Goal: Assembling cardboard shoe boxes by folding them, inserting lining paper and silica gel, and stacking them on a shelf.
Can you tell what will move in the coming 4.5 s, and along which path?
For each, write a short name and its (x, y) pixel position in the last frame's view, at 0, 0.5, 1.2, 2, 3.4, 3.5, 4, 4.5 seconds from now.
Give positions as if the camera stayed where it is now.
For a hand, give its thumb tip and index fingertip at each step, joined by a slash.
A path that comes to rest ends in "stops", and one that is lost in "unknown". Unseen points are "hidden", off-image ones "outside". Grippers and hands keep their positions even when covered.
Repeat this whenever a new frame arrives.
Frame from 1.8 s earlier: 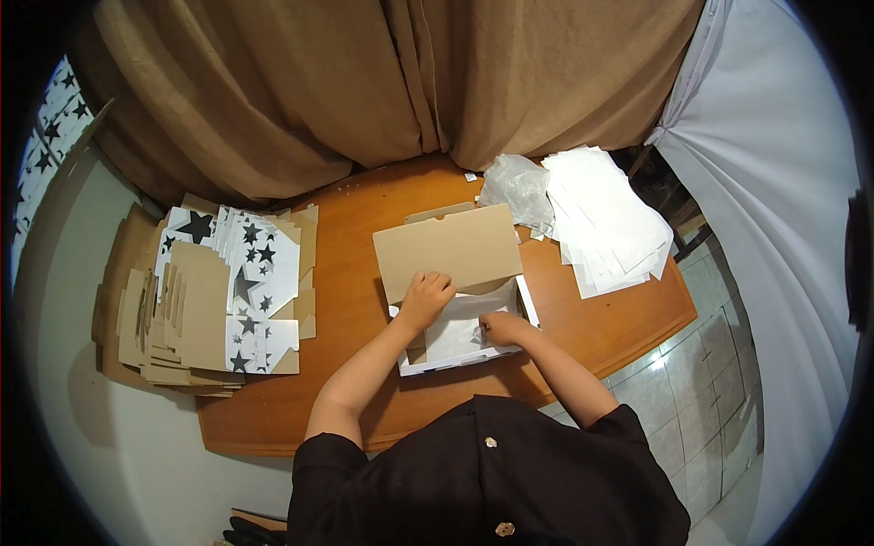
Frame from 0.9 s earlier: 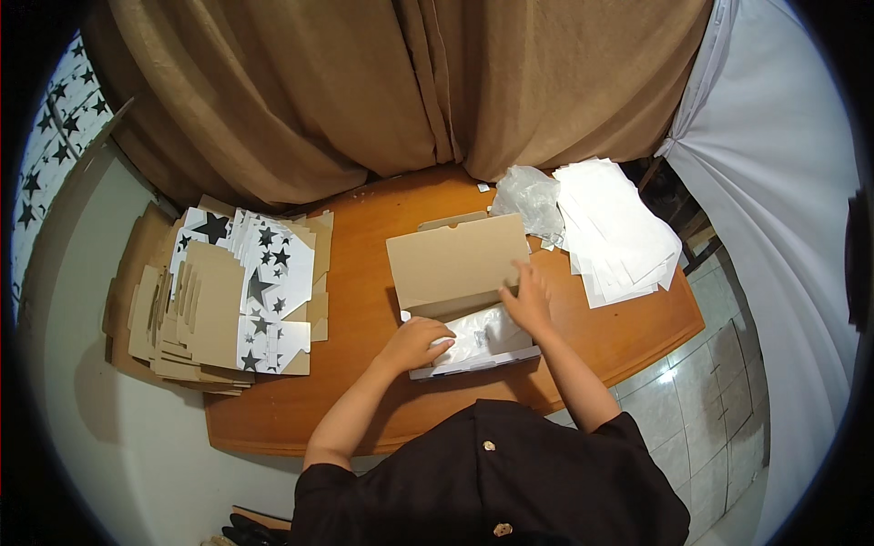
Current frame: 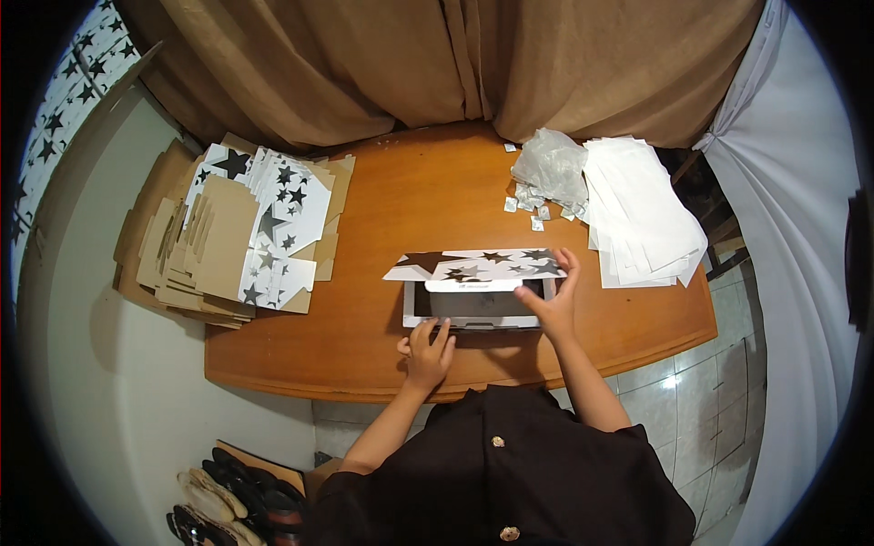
star-patterned shoe box: (479, 289) (471, 286) (473, 279) (474, 276) (436, 284) (430, 297) (396, 365) outside
left hand: (450, 341)/(451, 324) (461, 357)/(463, 338) (448, 322)/(447, 307) (448, 316)/(449, 300) (414, 336)/(389, 328) (458, 343)/(420, 333) (425, 416)/(399, 401) outside
right hand: (518, 289)/(560, 252) (513, 323)/(531, 293) (516, 316)/(527, 290) (484, 326)/(477, 318) (509, 286)/(510, 260) (499, 304)/(505, 279) (467, 403)/(465, 363) outside

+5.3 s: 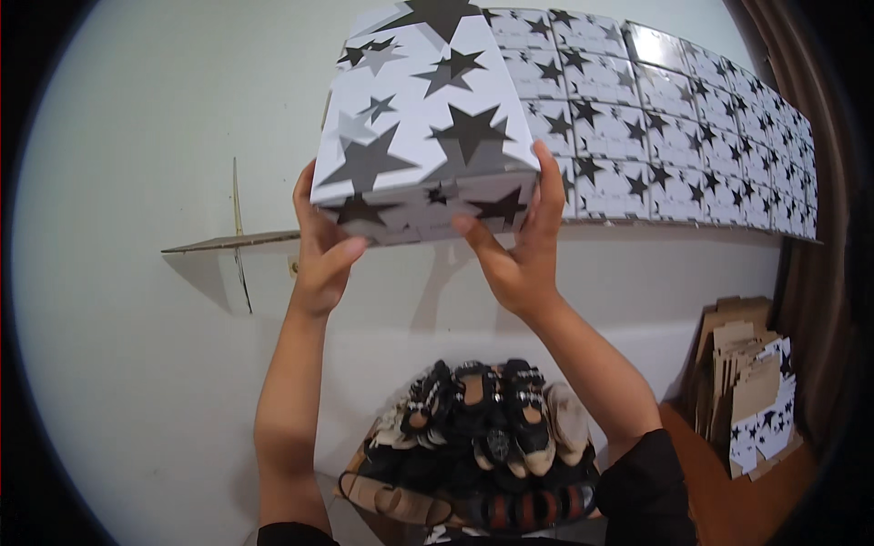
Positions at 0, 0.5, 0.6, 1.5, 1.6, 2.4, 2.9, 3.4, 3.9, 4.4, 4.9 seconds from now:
star-patterned shoe box: (426, 130) (401, 84) (389, 92) (433, 75) (420, 78) (420, 78) hidden hidden hidden hidden hidden
star-patterned shoe box: (762, 409) (762, 409) (762, 409) (762, 409) (762, 409) (762, 409) (762, 409) (762, 409) (762, 409) (761, 415) (799, 411)
left hand: (358, 241)/(321, 162) (377, 166)/(332, 129) (391, 176)/(347, 135) (444, 206)/(421, 159) (443, 204)/(420, 157) (431, 197)/(415, 158) (442, 289)/(450, 249) (611, 449)/(614, 430) (705, 475)/(720, 465) (719, 458)/(728, 457) (770, 411)/(774, 410)
right hand: (460, 229)/(521, 153) (423, 115)/(469, 65) (412, 100)/(455, 49) (453, 66)/(464, 35) (429, 72)/(425, 47) (457, 130)/(477, 106) (620, 298)/(641, 273) (718, 478)/(725, 467) (719, 505)/(726, 501) (734, 489)/(741, 488) (757, 511)/(763, 511)

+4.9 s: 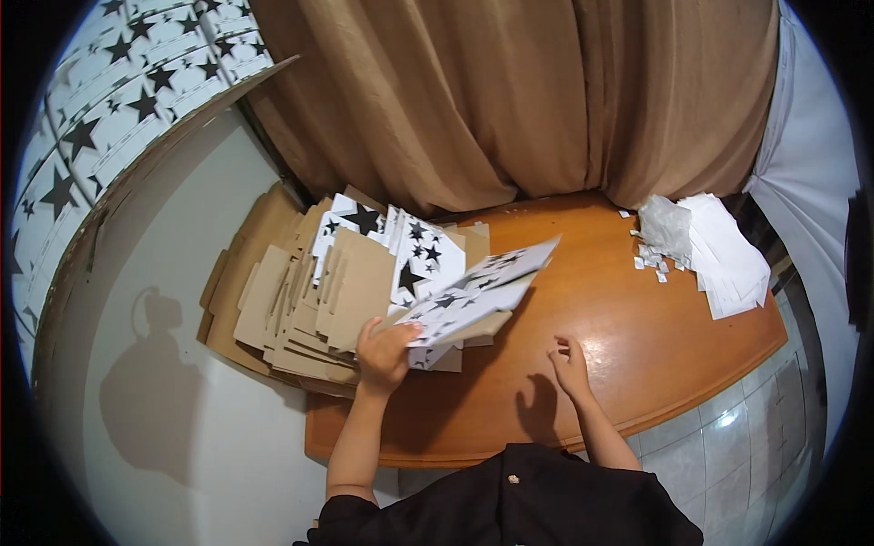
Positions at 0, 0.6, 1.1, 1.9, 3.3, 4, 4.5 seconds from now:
star-patterned shoe box: (467, 298) (641, 300) (654, 315) (642, 364) (629, 347) (677, 322) (661, 330)
left hand: (414, 341)/(419, 333) (516, 332)/(513, 312) (538, 322)/(560, 314) (568, 373)/(568, 361) (548, 329)/(547, 330) (613, 370)/(612, 337) (597, 356)/(578, 327)
right hand: (549, 356)/(554, 341) (729, 296)/(711, 288) (708, 304)/(693, 292) (683, 340)/(668, 340) (676, 330)/(671, 331) (700, 318)/(699, 301) (705, 321)/(698, 303)

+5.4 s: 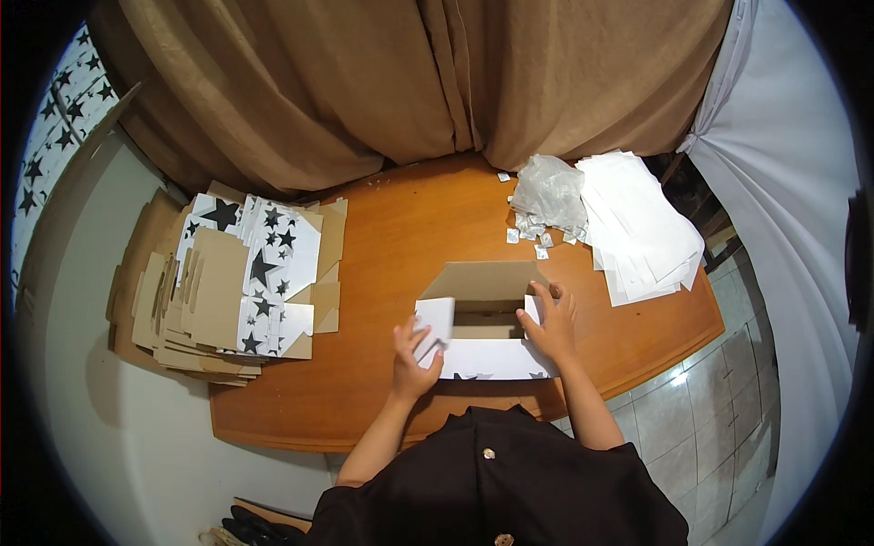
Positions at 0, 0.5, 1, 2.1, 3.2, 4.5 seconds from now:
left hand: (442, 357)/(398, 326) (459, 357)/(446, 324) (426, 328)/(398, 302) (414, 296)/(428, 304) (420, 366)/(411, 337) (471, 377)/(462, 348)
right hand: (525, 314)/(534, 287) (532, 319)/(554, 280) (541, 314)/(543, 309) (580, 286)/(557, 308) (547, 353)/(540, 330) (572, 340)/(579, 322)

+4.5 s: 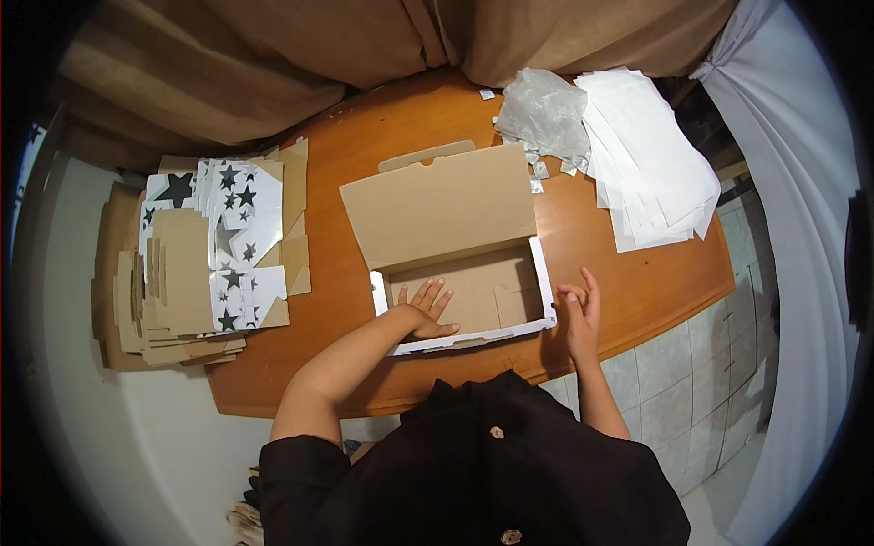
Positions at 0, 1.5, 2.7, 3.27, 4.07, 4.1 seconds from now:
star-patterned shoe box: (460, 280) (443, 243) stops
white lining paper sheet: hidden (654, 166) (630, 246) (619, 259) (453, 253) (447, 254)
left hand: (458, 330)/(447, 295) (481, 306)/(478, 277) (547, 330)/(553, 316) (558, 311)/(557, 290) (414, 277)/(406, 259) (409, 279)/(398, 260)
right hand: (570, 295)/(579, 271) (651, 237)/(656, 224) (586, 301)/(587, 298) (587, 304)/(591, 300) (540, 320)/(539, 309) (536, 321)/(530, 313)

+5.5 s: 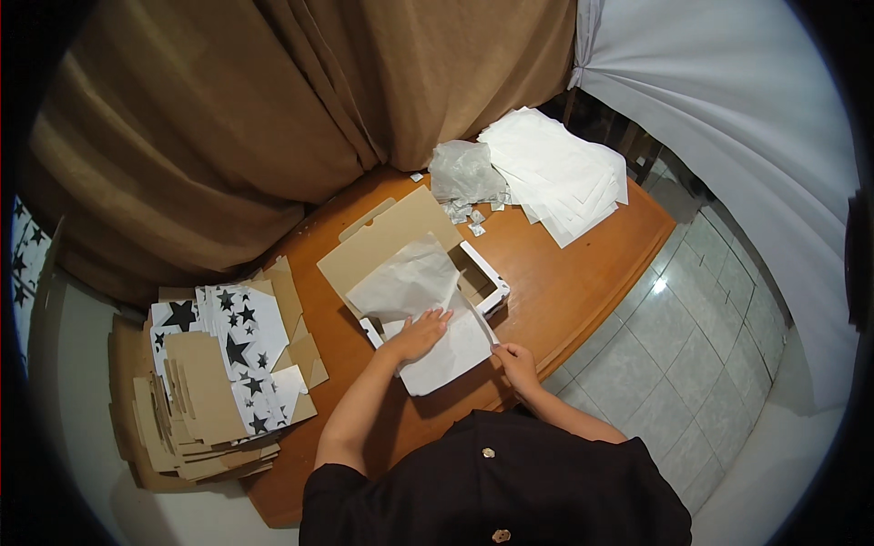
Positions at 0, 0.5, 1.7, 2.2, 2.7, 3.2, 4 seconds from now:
left hand: (446, 327)/(449, 315) (437, 314)/(441, 306) (447, 285)/(453, 287) (437, 317)/(436, 314) (403, 291)/(402, 271) (405, 301)/(400, 293) (412, 350)/(413, 346)
right hand: (494, 347)/(493, 355) (492, 330)/(493, 339) (478, 300)/(482, 315) (474, 321)/(467, 296) (468, 329)/(468, 328) (459, 328)/(458, 324) (483, 246)/(482, 235)

